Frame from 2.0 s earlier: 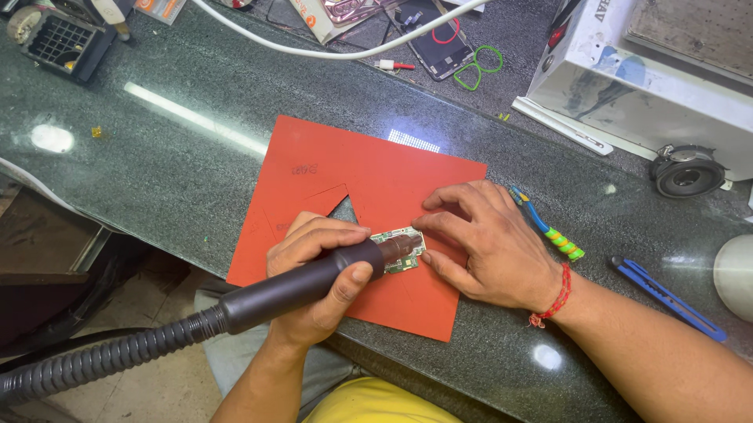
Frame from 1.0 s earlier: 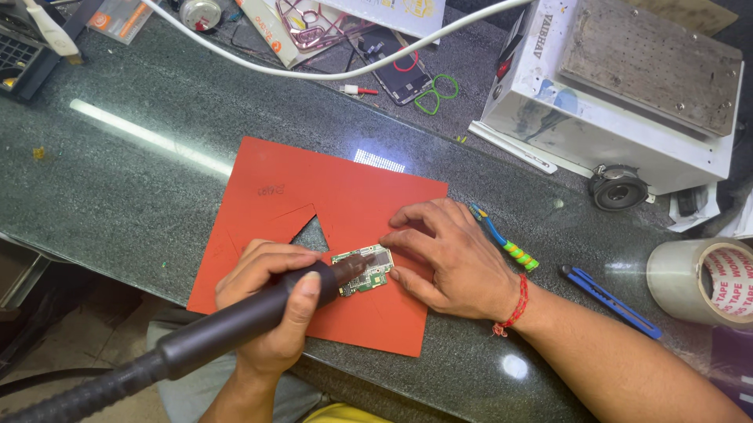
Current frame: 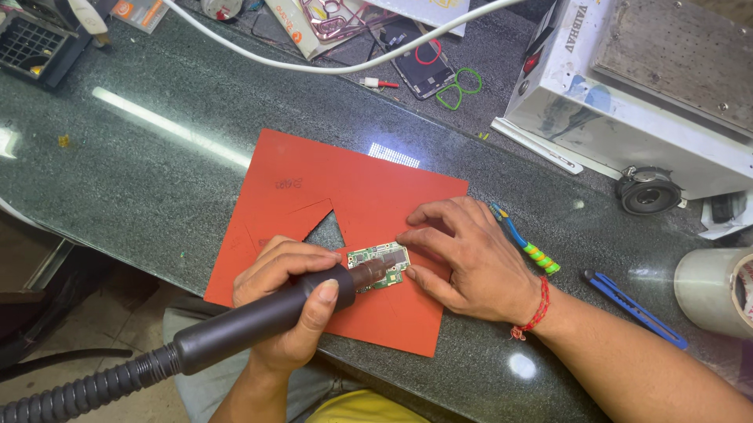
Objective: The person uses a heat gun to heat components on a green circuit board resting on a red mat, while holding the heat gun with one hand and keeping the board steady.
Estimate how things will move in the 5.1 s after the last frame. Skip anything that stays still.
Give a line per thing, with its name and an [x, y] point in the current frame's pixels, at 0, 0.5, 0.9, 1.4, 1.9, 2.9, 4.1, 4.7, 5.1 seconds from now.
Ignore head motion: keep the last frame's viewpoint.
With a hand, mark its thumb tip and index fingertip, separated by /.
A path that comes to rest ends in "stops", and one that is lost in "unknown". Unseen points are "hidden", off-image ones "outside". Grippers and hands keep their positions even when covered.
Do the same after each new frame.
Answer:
black heat gun with ribbed hose: [272, 315] [275, 311] [276, 316] [278, 312] [269, 323] [266, 297] [272, 304] stops
left hand: [334, 284]/[330, 261] [337, 278]/[330, 254] [341, 290]/[334, 262] [342, 283]/[335, 258] [336, 308]/[335, 274] [329, 269]/[324, 244] [332, 282]/[329, 253] [325, 277]/[324, 254] [332, 283]/[326, 256]

